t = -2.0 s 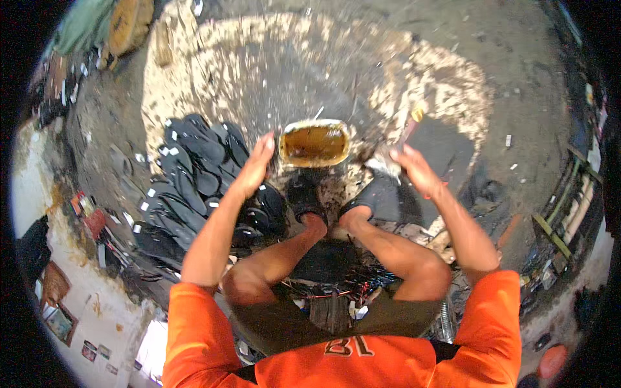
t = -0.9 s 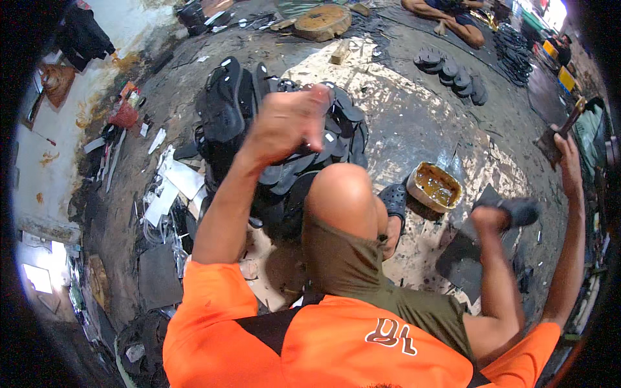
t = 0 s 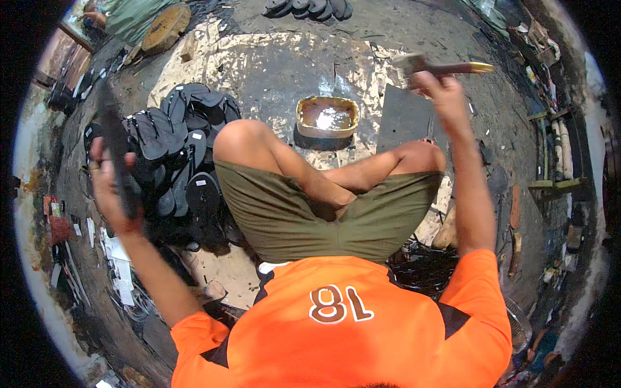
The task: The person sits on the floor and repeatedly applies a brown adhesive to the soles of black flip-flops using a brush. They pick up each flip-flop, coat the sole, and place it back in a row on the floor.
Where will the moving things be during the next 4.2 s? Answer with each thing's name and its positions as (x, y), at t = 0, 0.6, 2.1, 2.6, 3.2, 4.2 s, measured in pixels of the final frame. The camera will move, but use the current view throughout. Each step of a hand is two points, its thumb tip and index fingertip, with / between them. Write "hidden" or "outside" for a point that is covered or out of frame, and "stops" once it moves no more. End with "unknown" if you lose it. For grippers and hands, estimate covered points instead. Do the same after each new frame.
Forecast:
wooden-handled glue brush: (439, 68) (351, 88) (339, 82) (328, 72) (412, 86) (434, 107)
black flip-flop: (116, 147) (198, 159) (286, 84) (301, 81) (279, 75) (252, 80)
left hand: (108, 159)/(104, 140) (210, 170)/(197, 155) (249, 88)/(281, 78) (275, 78)/(302, 73) (273, 78)/(273, 81) (244, 69)/(236, 67)
right hand: (422, 75)/(419, 75) (344, 95)/(346, 87) (312, 100)/(317, 82) (307, 93)/(308, 74) (392, 84)/(399, 79) (417, 104)/(419, 111)

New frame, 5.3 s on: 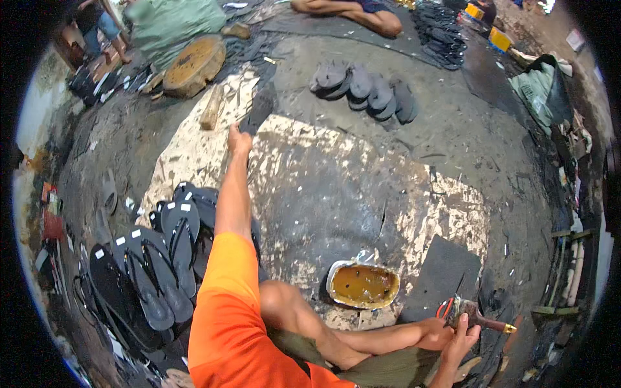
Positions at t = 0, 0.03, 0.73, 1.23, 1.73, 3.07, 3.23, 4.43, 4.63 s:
wooden-handled glue brush: (478, 318) (478, 316) (435, 275) (398, 274) (445, 317) (360, 384) (387, 328) (462, 296) (467, 298)
black flip-flop: hidden hidden (99, 310) (230, 344) (305, 352) (322, 324) (346, 333) (300, 234) (308, 181)
left hand: (243, 133)/(237, 125) (241, 134)/(234, 126) (97, 291)/(89, 284) (214, 343)/(206, 329) (265, 340)/(294, 320) (282, 309)/(317, 300) (319, 320)/(348, 313) (281, 240)/(290, 238) (283, 191)/(286, 187)
right hand: (466, 314)/(466, 314) (467, 316)/(466, 317) (411, 275)/(406, 274) (389, 278)/(390, 269) (416, 327)/(420, 306) outside/(342, 384) (351, 345)/(364, 337) (441, 297)/(447, 283) (449, 296)/(457, 283)

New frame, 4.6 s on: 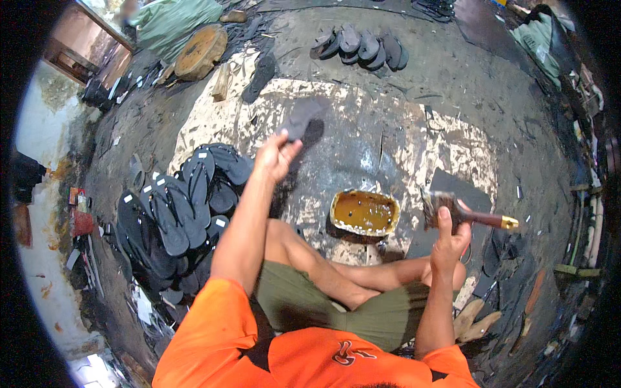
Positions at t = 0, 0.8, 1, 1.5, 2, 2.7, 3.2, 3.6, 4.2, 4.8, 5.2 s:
wooden-handled glue brush: (466, 215) (431, 172) (428, 185) (372, 200) (454, 205) (419, 212) (364, 258) (367, 258) (449, 236) (461, 216) (474, 229)
black flip-flop: (303, 121) (280, 85) stops
black flip-flop: (139, 236) (139, 236) (139, 236) (249, 255) (272, 236) (321, 256) (309, 225) (333, 223) (314, 161) (308, 103) (278, 86)
left hand: (283, 133)/(287, 132) (211, 157)/(226, 161) (145, 232)/(129, 229) (226, 263)/(232, 249) (247, 241)/(265, 216) (290, 262)/(305, 233) (280, 225)/(290, 197) (311, 211)/(331, 189) (297, 148)/(312, 148) (298, 119)/(294, 115) (272, 107)/(263, 106)
right hand: (444, 211)/(453, 199) (421, 175)/(422, 180) (409, 185)/(410, 181) (372, 208)/(373, 199) (434, 202)/(428, 196) (383, 228)/(393, 208) (332, 273)/(339, 252) (338, 262)/(346, 247) (419, 235)/(425, 219) (439, 213)/(447, 202) (460, 226)/(467, 219)

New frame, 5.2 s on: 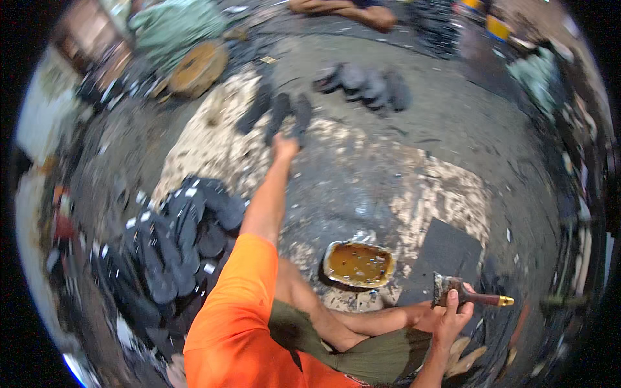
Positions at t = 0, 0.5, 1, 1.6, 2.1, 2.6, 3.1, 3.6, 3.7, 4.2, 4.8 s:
wooden-handled glue brush: (469, 295) (439, 257) (375, 255) (386, 275) (416, 290) (353, 337) (356, 324) (456, 303) (459, 299) (480, 312) (384, 250)
black flip-flop: (301, 117) (326, 123) stops
black flip-flop: hidden (102, 262) (211, 288) (312, 310) (330, 313) (309, 271) (339, 250) (339, 218) (351, 198) (351, 127) (351, 127)
left hand: (290, 137)/(282, 134) (101, 244)/(87, 244) (202, 291)/(195, 272) (286, 294)/(306, 269) (298, 308)/(312, 280) (279, 263)/(315, 254) (313, 239)/(342, 237) (333, 226)/(335, 224) (341, 209)/(342, 207) (353, 142)/(349, 144) (161, 241)/(154, 229)
right hand: (456, 292)/(463, 285) (424, 254)/(420, 251) (371, 261)/(376, 252) (351, 285)/(366, 268) (381, 299)/(393, 279) (319, 343)/(329, 327) (327, 328)/(338, 323) (437, 296)/(450, 285) (440, 293)/(452, 284) (467, 304)/(474, 298) (376, 262)/(381, 252)

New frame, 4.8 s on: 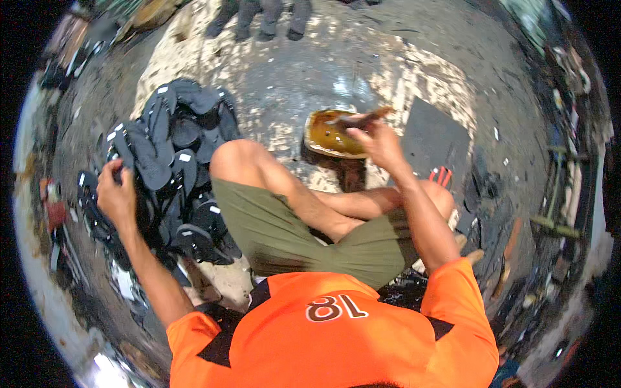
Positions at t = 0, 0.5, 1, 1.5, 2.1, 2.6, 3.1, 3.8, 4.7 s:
wooden-handled glue brush: (359, 119) (408, 140) (330, 173) (433, 113) (344, 203) (432, 138) (473, 145) (493, 167) (397, 140)
black flip-flop: (121, 165) (215, 176) (279, 157) (290, 172) (304, 118) (298, 84) (305, 90) (333, 17) (333, 17)
left hand: (125, 171)/(116, 161) (235, 204)/(209, 176) (233, 154)/(261, 137) (243, 178)/(267, 146) (269, 114)/(286, 88) (279, 77)/(300, 83) (288, 105)/(292, 102) (316, 34)/(314, 41) (225, 193)/(216, 171)
right hand: (353, 132)/(357, 123) (413, 148)/(413, 136) (292, 191)/(308, 159) (400, 116)/(402, 95) (313, 215)/(320, 194) (397, 136)/(401, 117) (456, 133)/(461, 124) (481, 160)/(476, 170) (399, 143)/(400, 133)

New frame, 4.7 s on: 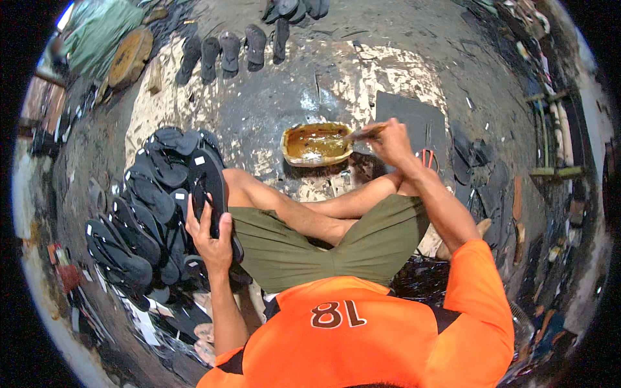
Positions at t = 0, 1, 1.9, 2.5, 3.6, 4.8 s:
wooden-handled glue brush: (367, 133) (307, 134) (305, 236) (310, 177) (478, 171) (329, 126)
black flip-flop: (211, 199) (262, 171) (239, 154) (273, 118) (302, 40) (308, 40)
left hand: (220, 217)/(208, 199) (242, 172)/(258, 155) (218, 155)/(244, 141) (248, 119)/(261, 101) (289, 45)/(294, 43) (206, 211)/(192, 196)
right hand: (370, 135)/(367, 126) (276, 166)/(279, 134) (280, 248)/(278, 224) (289, 201)/(286, 179) (459, 164)/(467, 162) (321, 132)/(322, 123)

